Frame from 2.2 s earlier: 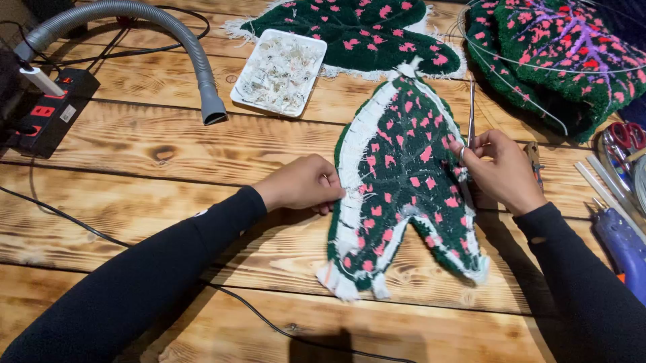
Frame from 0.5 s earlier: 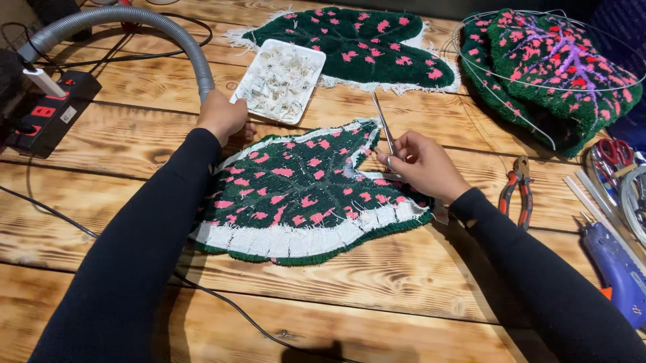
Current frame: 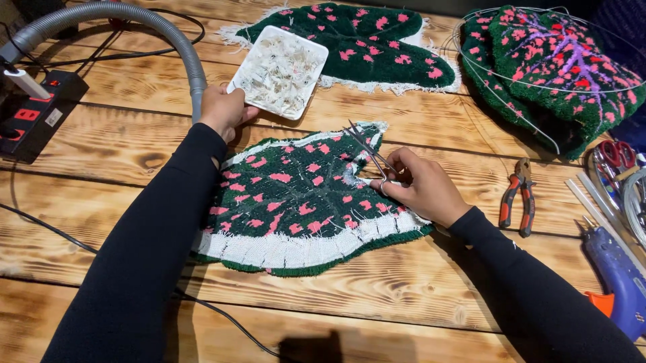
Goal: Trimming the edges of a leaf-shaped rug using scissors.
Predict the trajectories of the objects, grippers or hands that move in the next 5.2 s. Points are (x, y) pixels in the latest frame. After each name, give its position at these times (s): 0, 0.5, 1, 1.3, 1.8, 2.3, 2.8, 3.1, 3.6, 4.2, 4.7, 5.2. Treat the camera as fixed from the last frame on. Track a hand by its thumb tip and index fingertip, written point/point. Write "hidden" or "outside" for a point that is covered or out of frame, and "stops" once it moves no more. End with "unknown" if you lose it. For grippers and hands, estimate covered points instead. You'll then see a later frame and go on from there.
green leaf-shaped rug with pink spots and folded white edging: (298, 200) (302, 200) (295, 221) (291, 221) (308, 199) (297, 195) (292, 193) stops
long silver scissors: (373, 156) (391, 150) (434, 155) (436, 160) (454, 183) (464, 218) (486, 270) stops
white tray of fabric scraps: (279, 73) (312, 88) (334, 158) (339, 162) (361, 154) stops
left hand: (242, 91)/(245, 92) (259, 102)/(265, 104) (267, 159)/(263, 147) (271, 176)/(262, 152) (294, 138)/(290, 110) (406, 258)/(415, 245) (422, 250)/(410, 246) (418, 263)/(409, 250) (419, 259)/(406, 250) (421, 269)/(416, 262) (422, 268)/(417, 259) (419, 263)/(411, 253)
right hand: (375, 187)/(391, 169) (386, 180)/(403, 168) (419, 176)/(428, 177) (420, 182)/(437, 184) (439, 206)/(450, 205) (465, 257)/(492, 248) (520, 315)/(529, 292) (515, 306)/(523, 296) (524, 300)/(533, 290) (527, 291)/(552, 270) (533, 294)/(557, 276) (526, 296)/(548, 284)

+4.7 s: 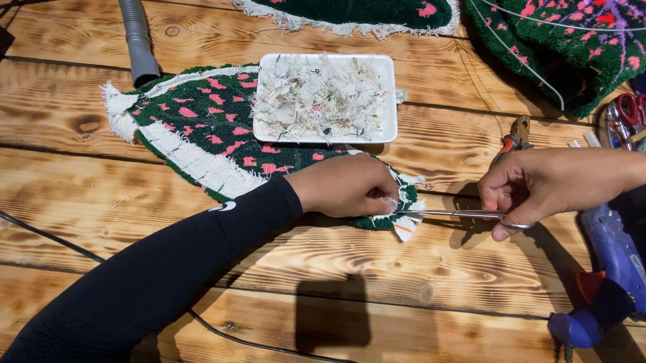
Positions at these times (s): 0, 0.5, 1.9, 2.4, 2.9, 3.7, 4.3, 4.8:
left hand: (388, 213)/(385, 205) (386, 209)/(379, 200) (392, 206)/(386, 201) (393, 202)/(385, 201) stops
right hand: (497, 235)/(524, 217) (491, 237)/(514, 225) (491, 242)/(512, 233) (488, 240)/(511, 231) (484, 232)/(507, 218) (491, 228)/(508, 215) (483, 237)/(508, 212) (483, 231)/(505, 202)

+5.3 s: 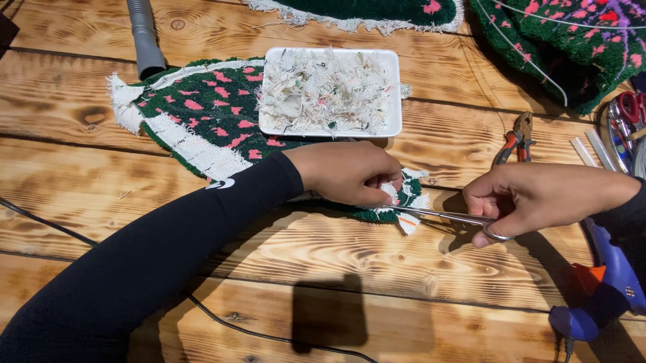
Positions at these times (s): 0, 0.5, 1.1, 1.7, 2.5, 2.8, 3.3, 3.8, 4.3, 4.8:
long silver scissors: (449, 216) (448, 215) (445, 212) (443, 212) (451, 204) (441, 196) (446, 203) (443, 214) (432, 219) (427, 221)
small white fabric scrap: (390, 193) (391, 193) (395, 191) (396, 190) (371, 106) hidden hidden hidden hidden hidden
left hand: (387, 200)/(387, 190) (388, 196)/(377, 189) (390, 192)/(385, 185) (389, 192)/(388, 183) (366, 117)/(364, 108) (329, 70)/(324, 50) (378, 201)/(381, 192) (383, 189)/(374, 186) (373, 184)/(362, 182) (338, 93)/(333, 69)
right hand: (481, 241)/(506, 217) (479, 232)/(503, 214) (479, 227)/(508, 205) (473, 229)/(498, 212) (471, 241)/(499, 222) (472, 230)/(476, 221) (480, 234)/(484, 223) (475, 249)/(479, 229) (453, 257)/(463, 247) (443, 258)/(461, 243)

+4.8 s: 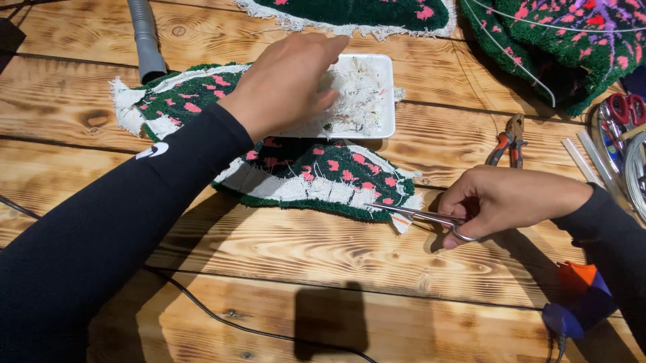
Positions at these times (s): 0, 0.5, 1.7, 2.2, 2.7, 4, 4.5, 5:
long silver scissors: (424, 215) (415, 215) (420, 183) (425, 178) (425, 174) (397, 139) stops
left hand: (336, 91)/(331, 67) (355, 198)/(364, 185) (364, 190)/(351, 190) (368, 199)/(372, 193) (364, 195)/(357, 194) (358, 203)/(360, 193) (353, 203)/(359, 194) (353, 209)/(352, 204)
right hand: (440, 250)/(458, 236) (431, 253)/(454, 233) (439, 223)/(443, 211) (435, 215)/(446, 195) (438, 206)/(449, 187) (366, 199)/(374, 194) (373, 204)/(370, 200) (377, 218)/(371, 209)

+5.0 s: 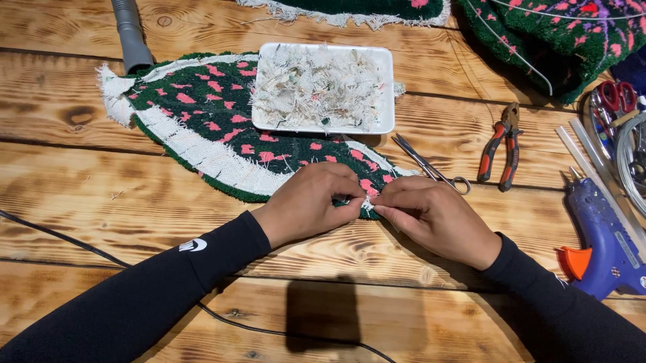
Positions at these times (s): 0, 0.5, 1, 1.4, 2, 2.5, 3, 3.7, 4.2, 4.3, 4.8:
left hand: (359, 206)/(357, 201) (367, 195)/(363, 188) (366, 190)/(358, 190) (364, 190)/(357, 189) (358, 197)/(360, 194) (353, 206)/(359, 201) (361, 194)/(363, 187) (366, 195)/(369, 189) (361, 197)/(364, 191) stops
right hand: (383, 215)/(376, 206) (381, 194)/(375, 191) (379, 186)/(378, 185) (375, 189)/(382, 187) (375, 187)/(379, 188) (370, 188)/(384, 185) (376, 182)/(377, 183) (377, 188)/(385, 180) stops

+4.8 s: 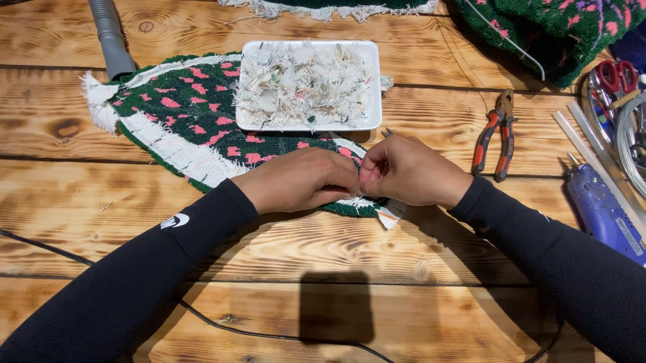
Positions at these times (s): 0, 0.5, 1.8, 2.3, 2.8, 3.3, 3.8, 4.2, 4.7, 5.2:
left hand: (346, 201)/(350, 195) (339, 198)/(345, 191) (332, 216)/(341, 206) (351, 204)/(350, 196) (357, 186)/(349, 184) (358, 193)/(348, 184) (359, 197)/(342, 179) (362, 192)/(346, 178) (357, 191)/(344, 174) (360, 194)/(344, 171)
right hand: (364, 190)/(369, 184) (364, 188)/(363, 187) (381, 216)/(366, 207) (375, 209)/(370, 199) (370, 207)/(371, 198) (366, 204)/(374, 196) (371, 208)/(368, 200) (380, 208)/(371, 199) (364, 199)/(366, 192) (366, 202)/(370, 194)

